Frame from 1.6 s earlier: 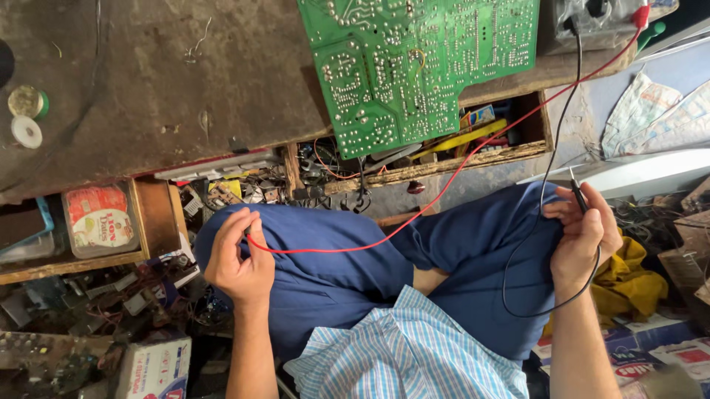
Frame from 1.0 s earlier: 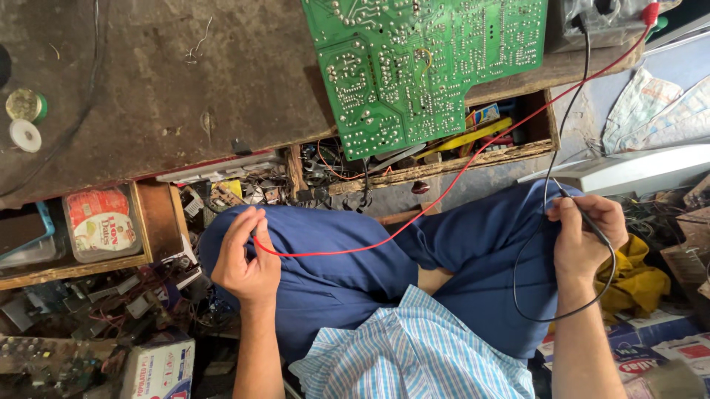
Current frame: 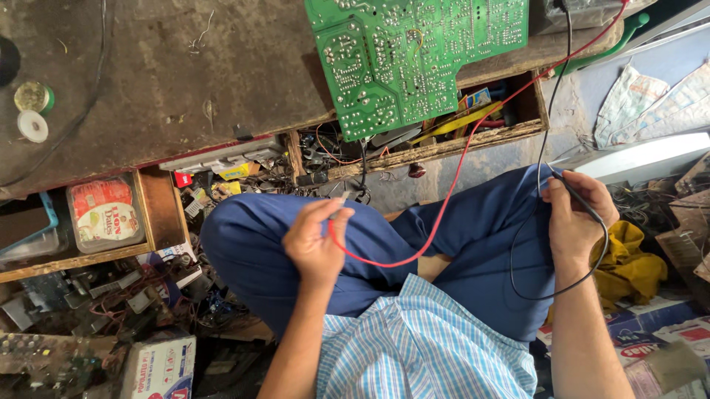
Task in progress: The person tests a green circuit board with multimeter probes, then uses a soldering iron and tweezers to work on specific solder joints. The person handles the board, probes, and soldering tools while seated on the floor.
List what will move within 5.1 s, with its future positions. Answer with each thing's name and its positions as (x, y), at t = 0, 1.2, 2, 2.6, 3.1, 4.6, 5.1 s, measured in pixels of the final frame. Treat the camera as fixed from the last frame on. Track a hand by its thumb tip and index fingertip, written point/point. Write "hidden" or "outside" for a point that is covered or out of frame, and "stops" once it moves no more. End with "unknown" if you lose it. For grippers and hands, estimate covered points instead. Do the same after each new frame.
multimeter probe with red lead: (335, 214) (395, 187) (390, 115) (378, 119) (396, 111) (408, 104) (403, 103)
black multimeter probe: (574, 193) (581, 197) (469, 152) (564, 198) (574, 202) (465, 128) (457, 128)
left hand: (349, 209)/(337, 202) (407, 186)/(400, 175) (400, 113)/(397, 99) (390, 106)/(391, 93) (403, 106)/(410, 85) (409, 104)/(416, 75) (404, 105)/(408, 76)
right hand: (555, 180)/(565, 174) (559, 187)/(571, 177) (454, 143)/(463, 133) (551, 185)/(560, 182) (557, 185)/(564, 183) (450, 114)/(458, 104) (440, 116)/(447, 105)

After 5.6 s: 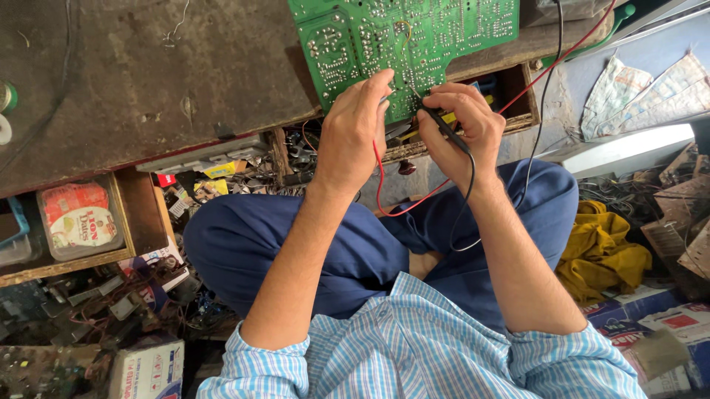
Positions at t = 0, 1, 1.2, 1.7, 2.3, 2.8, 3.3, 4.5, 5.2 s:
multimeter probe with red lead: (380, 99) (376, 98) (376, 101) (374, 104) (374, 104) (378, 100) (387, 142) (393, 180) (395, 180)
black multimeter probe: (442, 124) (443, 124) (442, 126) (439, 126) (438, 126) (445, 124) (478, 132) (484, 168) (489, 169)
right hand: (424, 112)/(430, 99) (426, 111)/(433, 99) (426, 112)/(432, 101) (421, 112)/(427, 99) (419, 111)/(424, 98) (428, 108)/(437, 95) (462, 121)/(468, 111) (459, 160)/(462, 156) (460, 160)/(465, 156)

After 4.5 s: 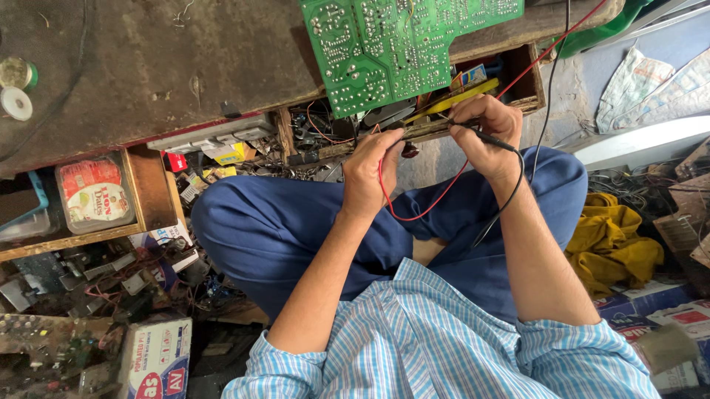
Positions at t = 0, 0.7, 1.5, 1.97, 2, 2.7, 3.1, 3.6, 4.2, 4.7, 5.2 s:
multimeter probe with red lead: (392, 146) (394, 145) (401, 72) (390, 77) (390, 76) (394, 75) (395, 75) (394, 75) (394, 73) (395, 76) (393, 49)
black multimeter probe: (483, 135) (487, 136) (470, 104) (452, 104) (451, 104) (442, 102) (445, 102) (444, 102) (439, 104) (439, 106) (449, 109)
left hand: (402, 144)/(399, 129) (404, 143)/(401, 128) (403, 80)/(401, 65) (394, 78)/(391, 63) (393, 78)/(390, 62) (394, 80)/(392, 66) (393, 75)/(393, 65) (391, 77)/(393, 66) (389, 75)/(392, 65) (388, 79)/(392, 68) (403, 46)/(397, 38)
right hand: (458, 128)/(461, 123) (459, 127)/(464, 123) (452, 91)/(464, 85) (436, 93)/(447, 85) (435, 93)/(447, 85) (422, 90)/(434, 84) (424, 90)/(436, 85) (424, 90)/(437, 85) (422, 91)/(433, 88) (422, 94)/(433, 89) (430, 99)/(441, 93)

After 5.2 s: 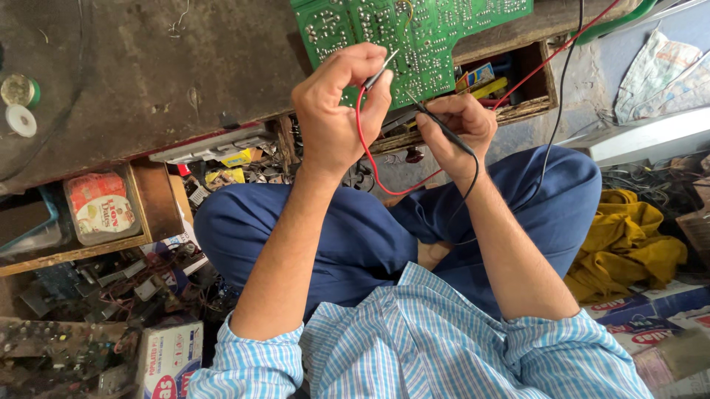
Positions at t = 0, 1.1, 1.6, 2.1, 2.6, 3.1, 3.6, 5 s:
multimeter probe with red lead: (376, 75) (389, 56) (401, 62) (401, 59) (400, 58) (397, 62) (390, 67) (405, 80)
left hand: (386, 72)/(378, 65) (399, 56)/(403, 40) (406, 64)/(402, 50) (409, 64)/(409, 41) (407, 65)/(408, 40) (403, 67)/(403, 43) (399, 72)/(402, 47) (410, 83)/(414, 63)

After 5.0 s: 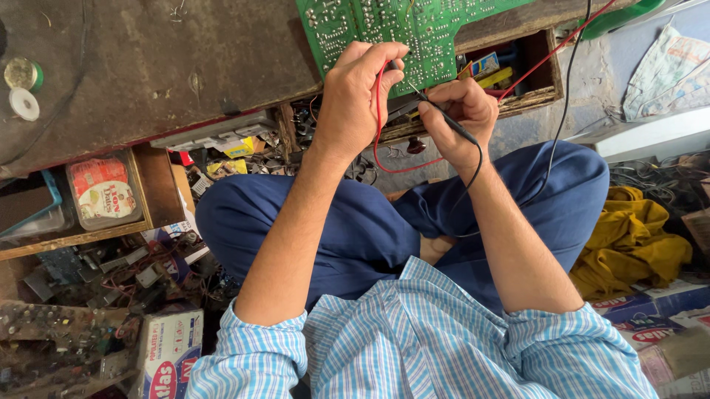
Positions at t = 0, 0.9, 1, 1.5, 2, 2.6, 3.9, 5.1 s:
black multimeter probe: (446, 119) (450, 115) (451, 117) (450, 118) (446, 116) (445, 117) (454, 120) (460, 100)
left hand: (400, 69)/(403, 47) (404, 67)/(407, 45) (404, 63)/(407, 43) (405, 60)/(406, 38) (405, 63)/(406, 44) (405, 64)/(408, 43) (411, 56)/(409, 36) (410, 56)/(404, 40)
right hand: (425, 105)/(437, 100) (428, 101)/(440, 97) (430, 103)/(442, 99) (428, 105)/(440, 100) (425, 103)/(436, 97) (424, 103)/(434, 99) (432, 107)/(443, 103) (438, 84)/(448, 82)

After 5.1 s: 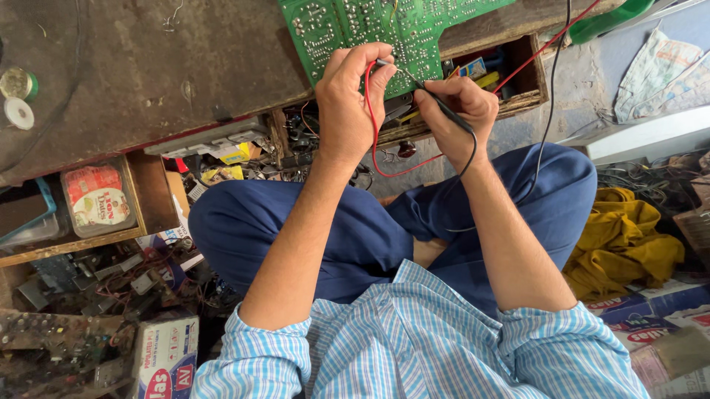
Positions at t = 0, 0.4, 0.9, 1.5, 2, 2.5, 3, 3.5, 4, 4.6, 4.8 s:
multimeter probe with red lead: (383, 62) (382, 60) (401, 100) (381, 149) hidden hidden hidden hidden hidden hidden hidden
black multimeter probe: (442, 105) (454, 108) (460, 107) (508, 140) (514, 205) hidden hidden hidden hidden hidden hidden
left hand: (391, 63)/(386, 48) (390, 61)/(383, 45) (410, 97)/(411, 73) (413, 152)/(406, 134) (444, 221)/(458, 164) (199, 204)/(180, 190) (200, 204)/(186, 196) (152, 201)/(139, 191) (81, 218)/(69, 214) outside outside
right hand: (421, 90)/(430, 88) (434, 93)/(443, 88) (438, 98)/(443, 93) (482, 133)/(469, 116) (468, 194)/(461, 203) outside outside (446, 163)/(453, 144) (324, 159)/(331, 150) (258, 181)/(258, 170) (196, 219)/(199, 204)

